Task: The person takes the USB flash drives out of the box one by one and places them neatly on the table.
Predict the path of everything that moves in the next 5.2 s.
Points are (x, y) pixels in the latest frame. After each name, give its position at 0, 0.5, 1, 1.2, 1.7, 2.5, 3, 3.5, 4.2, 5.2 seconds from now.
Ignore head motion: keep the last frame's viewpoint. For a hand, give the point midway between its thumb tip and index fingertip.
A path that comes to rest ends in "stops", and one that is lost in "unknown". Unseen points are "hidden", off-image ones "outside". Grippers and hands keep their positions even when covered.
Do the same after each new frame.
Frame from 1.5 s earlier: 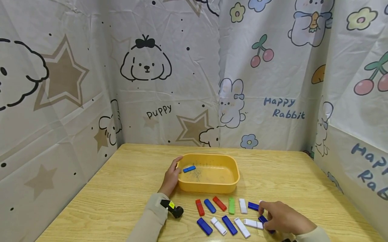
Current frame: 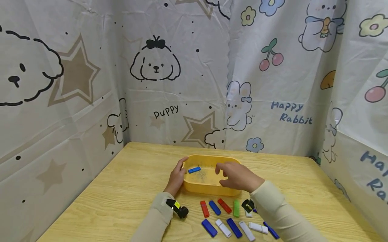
light blue USB flash drive: (195, 170) (195, 170) (195, 170) (195, 170) (194, 170) (196, 172) (196, 177) (197, 178) (197, 178) (212, 175)
right hand: (213, 177) (200, 169) (192, 170) (191, 168) (189, 171) (192, 174) (194, 175) (195, 177) (195, 177) (209, 175)

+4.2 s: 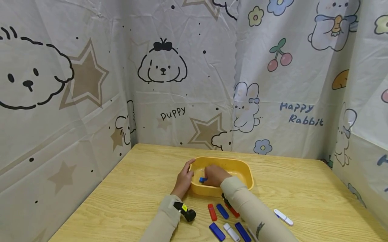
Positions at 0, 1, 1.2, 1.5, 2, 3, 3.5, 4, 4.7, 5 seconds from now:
light blue USB flash drive: (204, 180) (220, 177) (225, 179) (237, 183) (259, 203) (291, 228) (294, 234) stops
right hand: (202, 179) (216, 177) (222, 179) (232, 183) (253, 201) (284, 226) (288, 230) stops

